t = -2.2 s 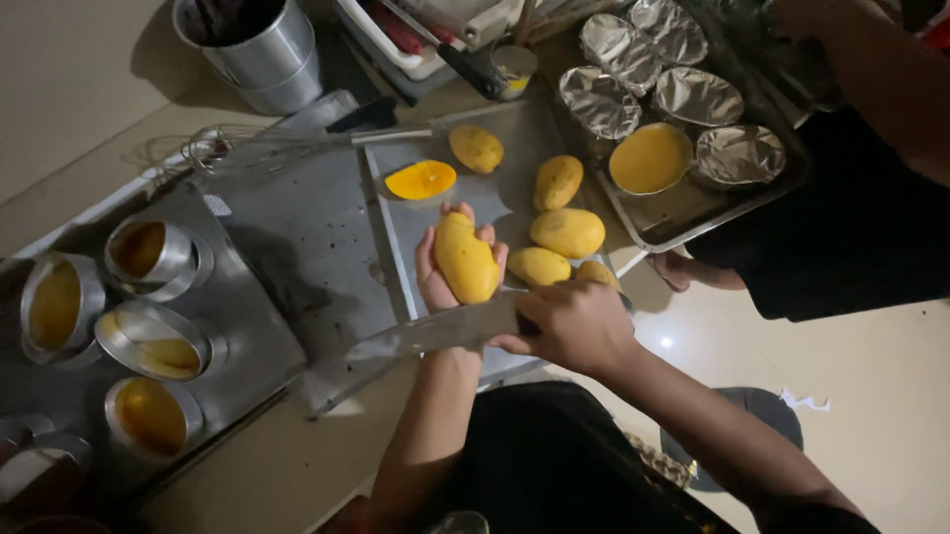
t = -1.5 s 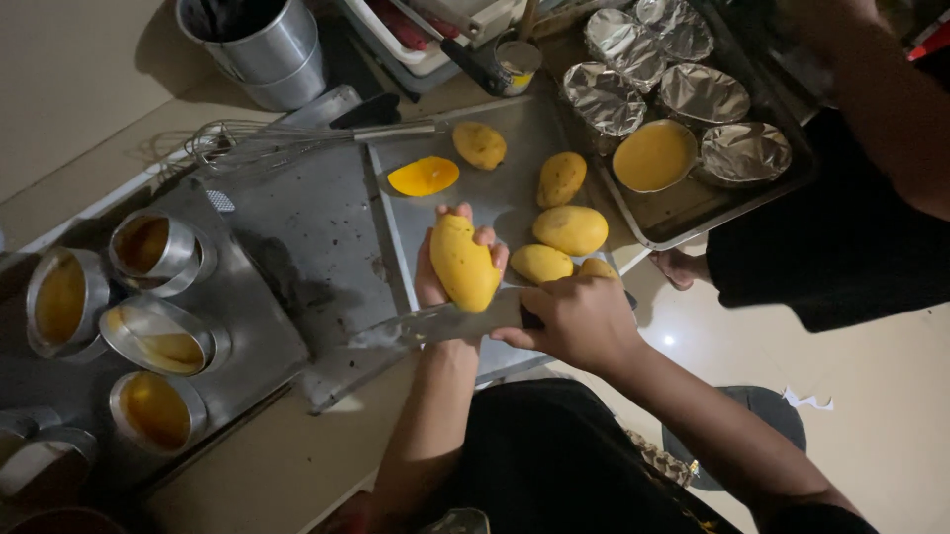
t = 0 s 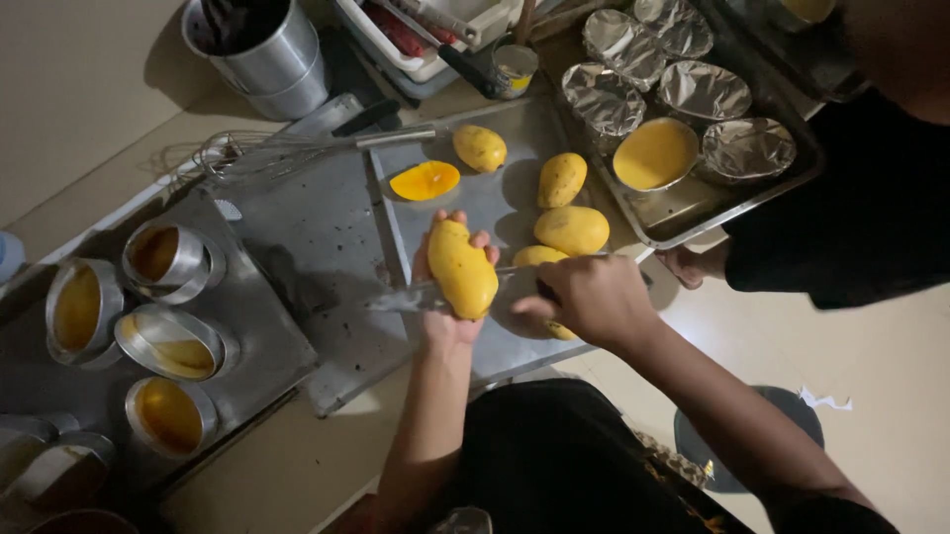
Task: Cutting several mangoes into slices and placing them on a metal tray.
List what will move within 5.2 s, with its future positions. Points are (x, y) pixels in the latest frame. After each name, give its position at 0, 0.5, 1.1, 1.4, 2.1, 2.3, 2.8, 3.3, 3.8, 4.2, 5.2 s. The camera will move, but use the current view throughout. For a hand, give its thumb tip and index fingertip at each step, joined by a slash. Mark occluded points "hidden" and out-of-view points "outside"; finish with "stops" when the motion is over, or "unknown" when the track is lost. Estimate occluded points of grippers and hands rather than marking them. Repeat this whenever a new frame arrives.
black-handled kitchen knife: (490, 285) (481, 285) (478, 272) (470, 267) (471, 260) (468, 261) (471, 248) (475, 248) (480, 239) (504, 190) (551, 217)
large yellow mango: (462, 270) (479, 270) (483, 274) (476, 276) (466, 274) (474, 277) (469, 273) (469, 272) (480, 257) (527, 223) (421, 252)
long mango slice: hidden hidden hidden hidden hidden hidden hidden hidden hidden (468, 271) (430, 312)
left hand: (429, 237)/(448, 218) (446, 237)/(465, 218) (449, 243)/(468, 223) (444, 244)/(461, 223) (431, 249)/(448, 224) (438, 251)/(454, 227) (439, 252)/(454, 223) (432, 249)/(455, 217) (441, 252)/(472, 230) (425, 244)/(463, 217) (424, 273)/(425, 260)
right hand: (516, 308)/(551, 289) (525, 271)/(545, 290) (524, 261)/(543, 279) (518, 252)/(539, 277) (515, 245)/(540, 272) (503, 246)/(528, 272) (498, 234)/(517, 262) (506, 239)/(524, 270) (511, 227)/(530, 258) (547, 204)/(550, 234) (565, 229)/(571, 252)

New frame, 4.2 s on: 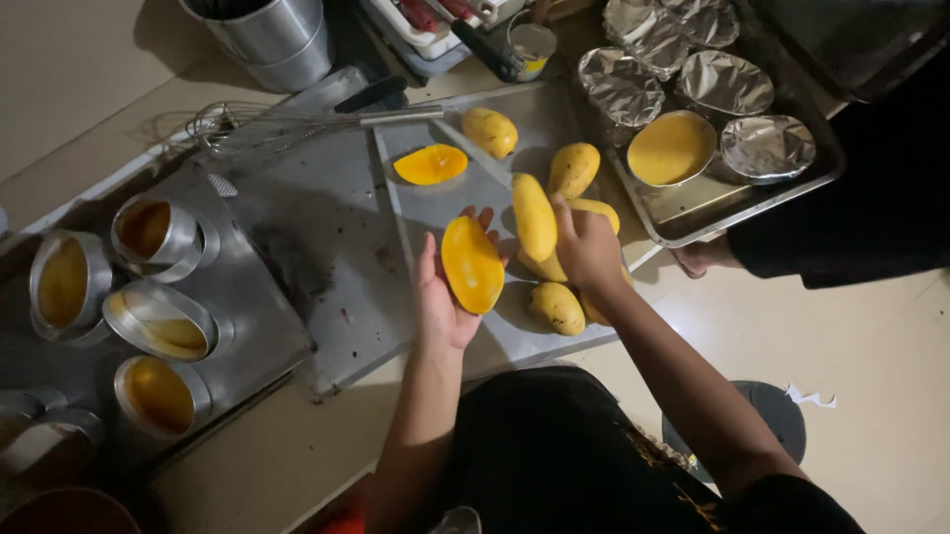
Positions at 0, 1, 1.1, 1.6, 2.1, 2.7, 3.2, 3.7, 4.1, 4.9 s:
black-handled kitchen knife: (512, 181) (559, 210) (604, 206) (628, 217) (621, 232) (593, 226) (597, 225) (586, 231) (560, 241) (521, 262)
large yellow mango: (534, 217) (424, 243) (414, 236) hidden hidden hidden (417, 237) (360, 335) (324, 349) (364, 337)
long mango slice: (472, 264) (432, 303) (423, 294) (454, 200) (466, 194) (457, 195) (417, 196) stops
left hand: (430, 236)/(469, 209) (427, 265)/(427, 251) (423, 254)/(416, 243) (422, 189)/(411, 181) (463, 197)/(463, 181) (452, 188)/(448, 172) (422, 214)/(408, 197) (354, 308)/(353, 320) (317, 334)/(313, 334) (384, 332)/(360, 319)
right hand: (556, 198)/(557, 228) (572, 224)/(577, 246) (613, 222)/(604, 254) (647, 241)/(634, 277) (627, 263)/(616, 286) (617, 260)/(598, 290) (599, 285)/(601, 273) (602, 258)/(594, 280) (584, 257)/(573, 287) (528, 295)/(533, 314)

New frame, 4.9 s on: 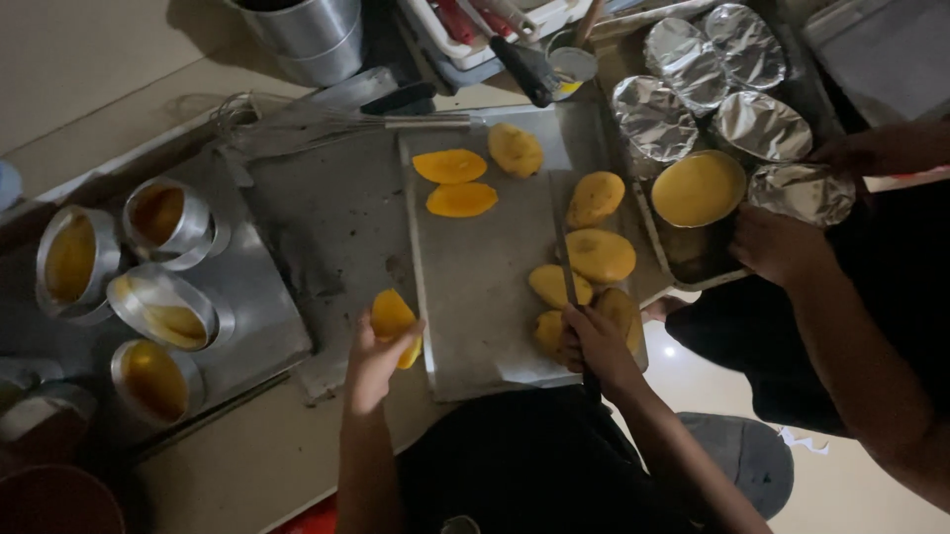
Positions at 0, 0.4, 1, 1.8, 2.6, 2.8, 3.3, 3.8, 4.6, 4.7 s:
black-handled kitchen knife: (567, 274) (567, 270) (539, 282) (541, 284) (495, 282) (496, 281) (497, 291) stops
large yellow mango: (396, 326) (405, 315) (415, 323) (434, 321) (464, 306) (479, 305) (500, 316) (494, 326) (429, 359) (428, 354)
left hand: (418, 325)/(392, 307) (414, 316)/(397, 298) (423, 324)/(408, 296) (442, 323)/(428, 292) (447, 306)/(438, 274) (458, 312)/(449, 273) (483, 320)/(471, 278) (489, 331)/(475, 291) (434, 363)/(417, 331) (432, 362)/(417, 329)
right hand: (569, 307)/(571, 327) (569, 308)/(572, 325) (516, 330)/(523, 333) (526, 331)/(534, 331) (483, 344)/(495, 324) (482, 345)/(494, 320) (499, 343)/(495, 327) (499, 348)/(496, 344) (521, 349)/(518, 341) (515, 352)/(514, 343)

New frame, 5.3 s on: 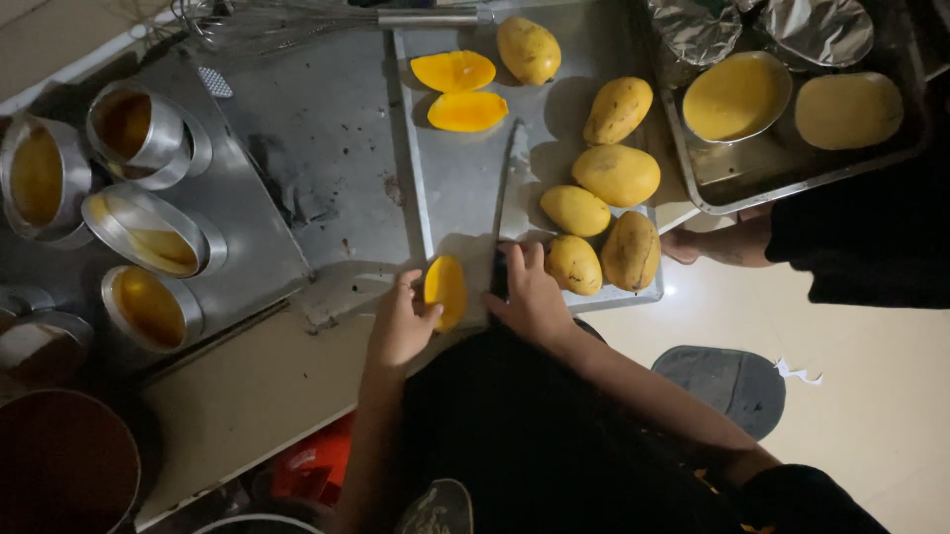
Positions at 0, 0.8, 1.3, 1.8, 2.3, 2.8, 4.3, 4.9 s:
black-handled kitchen knife: (511, 217) (579, 236) (746, 207) (700, 199) (671, 183) (561, 256) (514, 278) (518, 275)
large yellow mango: (445, 292) (464, 293) (452, 305) stops
small yellow mango: (574, 211) (574, 211) (578, 212) (569, 223) (518, 190) (465, 209) (504, 215) (505, 213)
left hand: (439, 305)/(415, 273) (451, 273)/(441, 250) (551, 225)/(568, 179) (561, 245)/(562, 200) (494, 183)/(515, 169) (436, 188)/(469, 167) (474, 179)/(510, 165) (475, 177)/(511, 161)
right hand: (484, 299)/(505, 242) (592, 299)/(617, 263) (684, 285)/(733, 264) (656, 276)/(692, 247) (637, 264)/(645, 243) (575, 298)/(576, 251) (586, 325)/(567, 291) (588, 322)/(568, 290)

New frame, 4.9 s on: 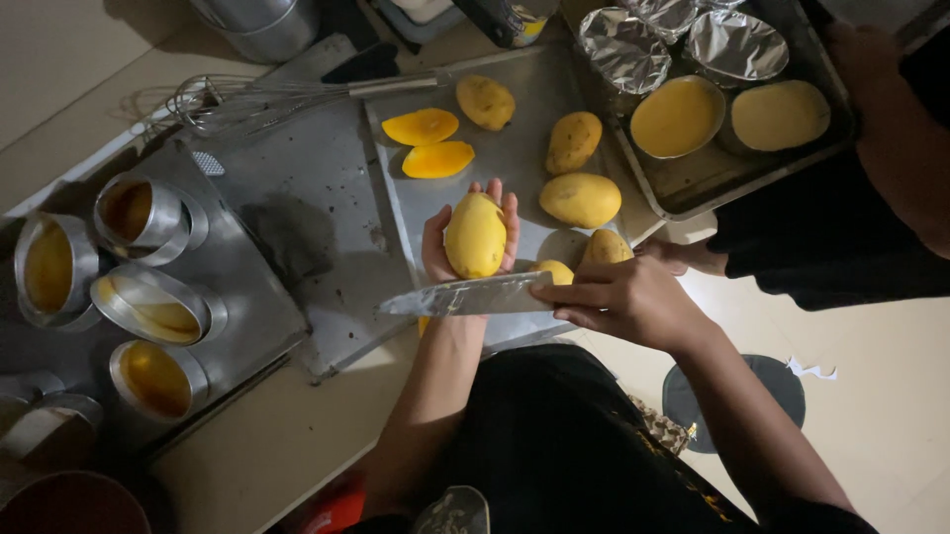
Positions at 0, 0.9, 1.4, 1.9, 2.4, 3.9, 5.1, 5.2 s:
black-handled kitchen knife: (497, 294) (488, 290) (483, 287) (492, 290) (488, 288) (473, 289) (479, 274) (478, 274)
small yellow mango: (475, 236) (457, 231) (478, 241) (451, 236) (458, 244) (469, 248) (470, 253) (471, 257)
left hand: (443, 207)/(474, 189) (431, 203)/(450, 177) (449, 212)/(468, 189) (430, 211)/(441, 188) (438, 222)/(448, 196) (433, 226)/(453, 208) stops
right hand: (560, 323)/(537, 295) (547, 314)/(525, 286) (542, 313)/(516, 282) (552, 315)/(530, 287) (548, 309)/(525, 282) (521, 310)/(503, 280) (533, 299)/(520, 268) (531, 300)/(518, 270)

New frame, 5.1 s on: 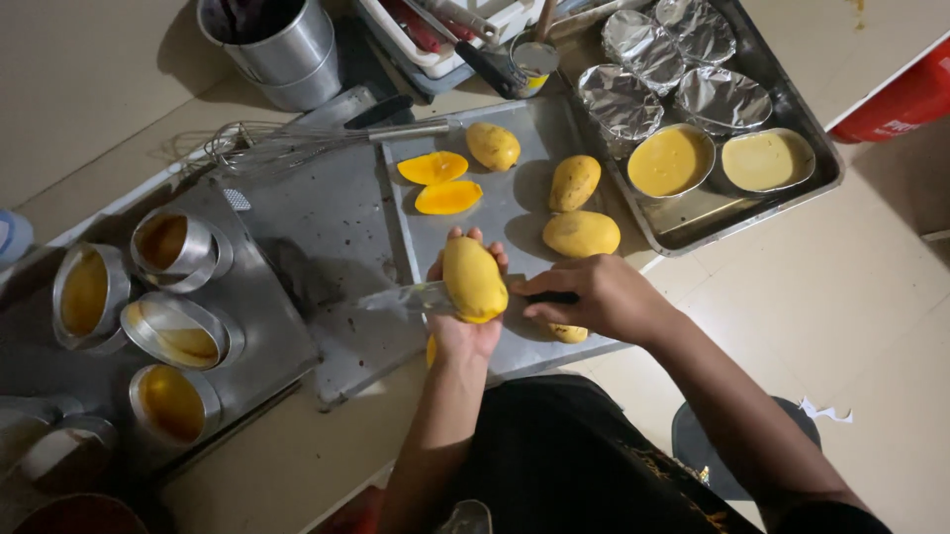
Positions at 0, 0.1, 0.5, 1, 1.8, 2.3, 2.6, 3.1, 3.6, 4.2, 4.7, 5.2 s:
black-handled kitchen knife: (482, 295) (481, 296) (475, 275) (475, 256) (468, 245) (474, 227) (468, 255) (491, 193) (442, 189) (501, 216) (488, 320) (491, 310)
small yellow mango: (473, 279) (474, 282) (483, 280) (477, 283) (444, 307) (443, 291) (435, 291) (403, 304) (388, 302) (430, 287) (442, 269) (447, 266)
small mango slice: hidden hidden hidden hidden (461, 258) (468, 248) (460, 221) stops
left hand: (439, 255)/(456, 232) (440, 257)/(457, 234) (444, 264)/(466, 234) (446, 263)/(476, 227) (415, 273)/(451, 257) (424, 264)/(448, 248) (418, 266)/(433, 263) (378, 287)/(406, 251) (367, 297)/(395, 257) (395, 263)/(409, 232) (407, 250)/(421, 225) (411, 241)/(427, 227)
right hand: (533, 319)/(521, 290) (531, 321)/(519, 292) (528, 305)/(521, 278) (524, 286)/(516, 263) (497, 271)/(495, 253) (499, 264)/(500, 240) (484, 276)/(487, 250) (488, 258)/(511, 235) (463, 240)/(475, 217) (479, 287)/(494, 289) (536, 339)/(548, 317) (530, 330)/(551, 306)

